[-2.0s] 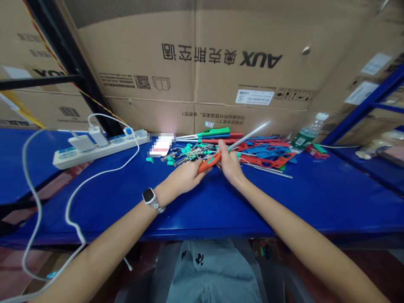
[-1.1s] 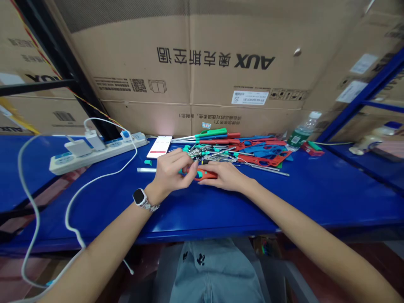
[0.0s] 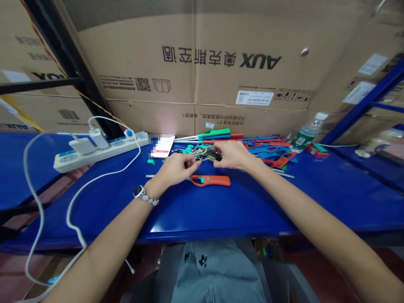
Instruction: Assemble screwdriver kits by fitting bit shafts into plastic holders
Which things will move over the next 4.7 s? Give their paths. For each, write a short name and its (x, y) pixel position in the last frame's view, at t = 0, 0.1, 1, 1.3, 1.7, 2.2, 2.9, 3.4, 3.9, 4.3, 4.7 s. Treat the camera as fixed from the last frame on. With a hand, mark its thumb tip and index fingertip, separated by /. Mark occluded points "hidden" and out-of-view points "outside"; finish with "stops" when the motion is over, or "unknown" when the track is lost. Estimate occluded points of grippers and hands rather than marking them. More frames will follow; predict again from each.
orange long-nozzle utility lighter: (198, 179) (198, 179) (198, 179) (198, 179) (196, 176) (189, 174) (186, 179) (178, 174) stops
black and yellow screwdriver: (217, 157) (217, 141) (219, 141) (219, 145) (222, 143) (225, 141) (227, 140) (226, 142) (225, 141) (223, 142) (220, 143)
left hand: (201, 162)/(191, 171) (199, 159)/(193, 166) (203, 161)/(204, 163) (206, 171)/(202, 169) (206, 183)/(201, 175) (202, 179)/(201, 172) (207, 174)/(202, 168) (203, 172)/(202, 166) (206, 167)/(205, 168) stops
right hand: (216, 161)/(215, 154) (211, 148)/(215, 140) (207, 142)/(209, 146) (208, 146)/(211, 149) (213, 141)/(214, 147) (214, 139)/(214, 146) (216, 136)/(217, 144) (214, 139)/(216, 146) (214, 139)/(214, 146) (213, 141)/(213, 147) (209, 144)/(210, 148)

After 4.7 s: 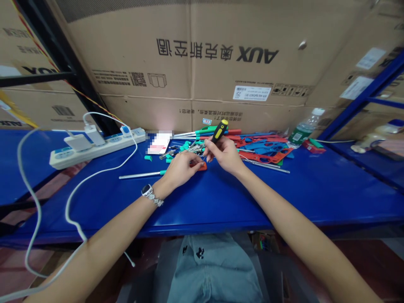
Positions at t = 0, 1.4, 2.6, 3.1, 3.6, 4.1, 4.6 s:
black and yellow screwdriver: (216, 138) (211, 142) (203, 139) stops
left hand: (202, 163)/(203, 166) (205, 169)/(203, 165) (215, 135)/(202, 133) (213, 133)/(208, 129) (216, 131)/(216, 126) (215, 132)/(211, 128) (216, 130)/(209, 128)
right hand: (204, 139)/(207, 144) (200, 145)/(204, 148) (195, 147)/(203, 154) (198, 146)/(201, 147) (200, 148)/(202, 149) (197, 147)/(202, 144) (194, 147)/(210, 148)

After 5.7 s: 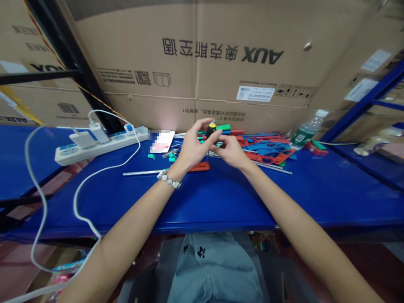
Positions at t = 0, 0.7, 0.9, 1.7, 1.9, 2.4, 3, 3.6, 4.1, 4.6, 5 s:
black and yellow screwdriver: (210, 137) (211, 138) (208, 138) (211, 139) (211, 137) (211, 138) (211, 137) (213, 144) (219, 140) (211, 141) (209, 137)
left hand: (221, 130)/(217, 124) (223, 127)/(223, 128) (223, 126)/(215, 125) (218, 124)/(220, 125) (215, 124)/(223, 126) (222, 124)/(214, 125) (209, 124)/(205, 126) (204, 168)/(203, 167) (208, 169)/(205, 166) (208, 171)/(206, 168) (208, 171)/(201, 170)
right hand: (203, 144)/(207, 147) (204, 145)/(208, 146) (201, 145)/(208, 146) (199, 144)/(210, 146) (206, 146)/(203, 147) (202, 145)/(212, 147) (200, 145)/(206, 147) (200, 143)/(204, 141) (206, 136)/(209, 142) (199, 147)/(206, 145) (204, 144)/(200, 144)

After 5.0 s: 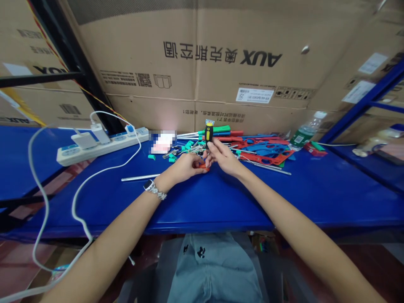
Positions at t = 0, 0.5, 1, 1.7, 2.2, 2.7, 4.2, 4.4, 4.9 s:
orange long-nozzle utility lighter: (178, 172) (178, 173) (176, 174) (176, 173) (177, 173) hidden (179, 174) (186, 173) (209, 138)
black and yellow screwdriver: (208, 139) (213, 142) (209, 143) (211, 142) (207, 142) (210, 143) (221, 166) (222, 168) (222, 173)
right hand: (204, 145)/(200, 145) (200, 147)/(210, 146) (197, 149)/(207, 148) (199, 146)/(207, 147) (201, 148)/(201, 149) (199, 148)/(203, 147) (217, 168)/(221, 165) (206, 176)/(205, 167) (234, 141)/(226, 136)

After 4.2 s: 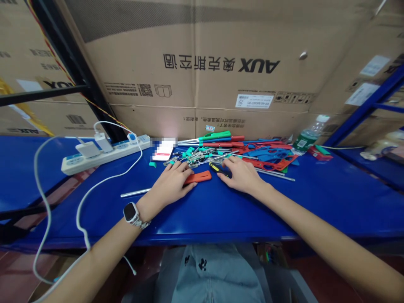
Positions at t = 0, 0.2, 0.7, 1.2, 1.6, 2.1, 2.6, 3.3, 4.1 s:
orange long-nozzle utility lighter: (180, 182) (186, 180) (210, 145) (213, 142) stops
red plastic handle shell half: hidden hidden hidden hidden hidden hidden (248, 161) (259, 161) (250, 156)
left hand: (196, 183)/(192, 177) (201, 181)/(197, 176) (202, 147)/(208, 144) (201, 140)/(203, 143) (200, 141)/(201, 145) (207, 144)/(206, 144) (237, 160)/(238, 159) (254, 163)/(255, 157) (249, 161)/(249, 153)
right hand: (218, 174)/(222, 171) (208, 184)/(206, 174) (236, 147)/(227, 141) (235, 145)/(230, 138) (236, 146)/(231, 139) (241, 145)/(235, 137) (259, 164)/(254, 159) (275, 164)/(271, 159) (277, 163)/(275, 155)

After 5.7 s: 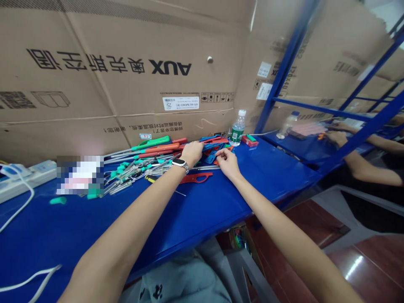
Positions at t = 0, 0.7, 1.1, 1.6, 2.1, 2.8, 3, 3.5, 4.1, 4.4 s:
blue plastic handle shell half: (201, 153) (168, 155) (125, 174) (122, 181) (125, 181) (115, 179) (130, 198) (152, 239) (153, 216) (145, 205)
blue plastic handle shell half: (203, 152) (172, 152) (130, 171) (127, 178) (130, 177) (122, 174) (119, 174) (141, 169) (150, 164) (152, 161)
right hand: (218, 158)/(216, 156) (156, 165)/(159, 162) (121, 181)/(120, 178) (130, 183)/(116, 180) (139, 179)/(128, 177) (137, 179)/(125, 175) (132, 177)/(124, 178) (142, 170)/(139, 168) (150, 161)/(155, 166) (149, 157)/(155, 162)

